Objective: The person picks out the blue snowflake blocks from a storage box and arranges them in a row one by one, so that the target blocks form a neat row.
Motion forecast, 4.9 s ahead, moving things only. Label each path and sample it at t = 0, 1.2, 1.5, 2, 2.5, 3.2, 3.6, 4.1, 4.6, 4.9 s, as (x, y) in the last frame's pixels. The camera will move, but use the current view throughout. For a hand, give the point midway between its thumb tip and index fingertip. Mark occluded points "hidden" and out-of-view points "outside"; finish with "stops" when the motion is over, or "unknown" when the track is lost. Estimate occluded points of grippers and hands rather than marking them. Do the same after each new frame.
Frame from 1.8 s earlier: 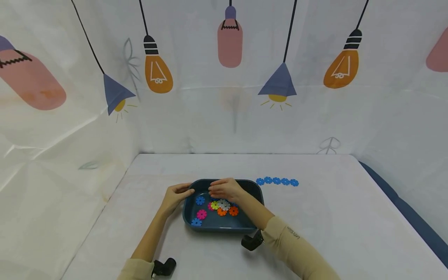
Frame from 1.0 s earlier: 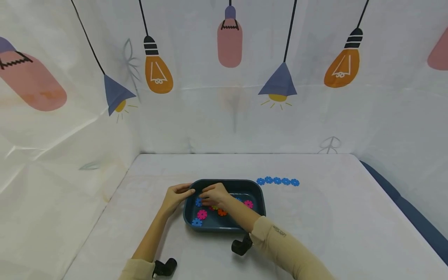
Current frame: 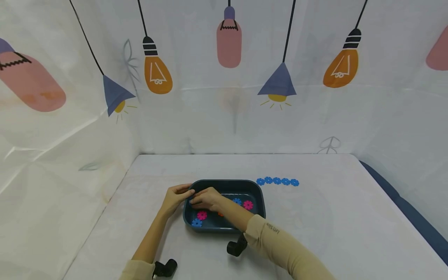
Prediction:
blue snowflake block: hidden (232, 179) (261, 172) (295, 175) (306, 185) stops
right hand: (190, 203) (236, 180) (266, 173) (302, 176) (312, 185) (313, 183) (314, 183) (301, 178) (269, 178) (244, 184)

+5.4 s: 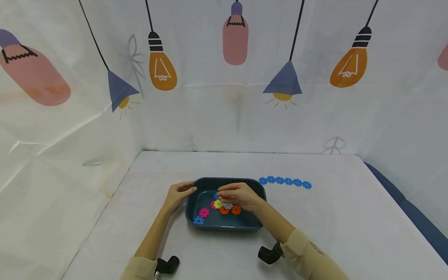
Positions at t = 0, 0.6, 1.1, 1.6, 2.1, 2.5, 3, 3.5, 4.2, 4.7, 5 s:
blue snowflake block: (216, 196) (216, 196) (216, 196) (216, 196) (216, 196) (216, 196) (216, 196) (217, 196) (208, 195) (201, 194) (213, 188)
right hand: (220, 193) (212, 193) (197, 207) (192, 217) (205, 203) (234, 191) (222, 192) (222, 194) (194, 197) (202, 194) (216, 189)

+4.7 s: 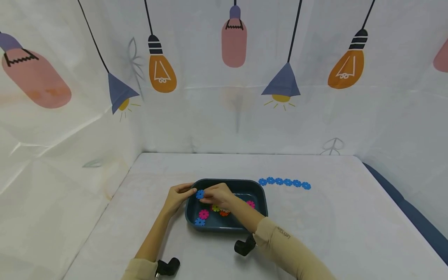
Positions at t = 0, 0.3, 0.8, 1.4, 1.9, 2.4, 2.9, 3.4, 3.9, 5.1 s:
blue snowflake block: (200, 194) (213, 189) (257, 180) (304, 180) (316, 186) stops
right hand: (202, 195) (216, 190) (263, 180) (311, 181) (321, 187) (325, 189) (315, 181) (268, 176) (242, 185) (233, 194)

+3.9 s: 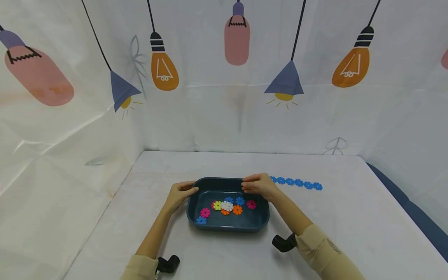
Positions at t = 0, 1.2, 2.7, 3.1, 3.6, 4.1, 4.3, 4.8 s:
blue snowflake block: (240, 201) (236, 201) (203, 195) (202, 193) (202, 192) (224, 184) (238, 182) (278, 177)
right hand: (243, 185) (234, 193) (207, 195) (196, 194) (203, 192) (228, 184) (242, 182) (285, 177)

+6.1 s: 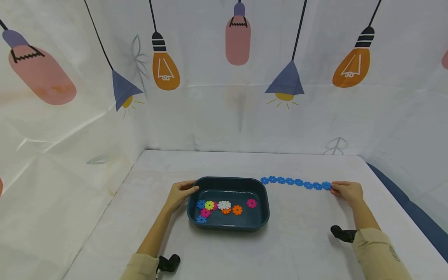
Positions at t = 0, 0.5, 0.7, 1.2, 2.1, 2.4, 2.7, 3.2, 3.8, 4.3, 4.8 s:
right hand: (336, 188) (332, 183) (324, 179) (262, 176) (209, 199) (203, 202) stops

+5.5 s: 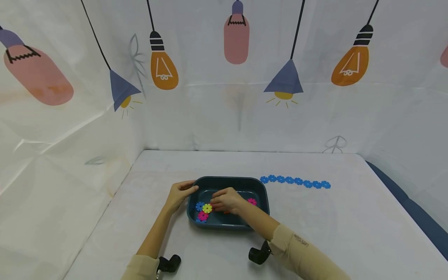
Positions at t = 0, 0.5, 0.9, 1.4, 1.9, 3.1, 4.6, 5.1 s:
blue snowflake block: (199, 206) (199, 206) (197, 200) hidden hidden (199, 196) (332, 181) (335, 183)
right hand: (211, 201) (211, 203) (196, 205) (194, 202) (194, 198) (201, 196) (341, 182) (345, 183)

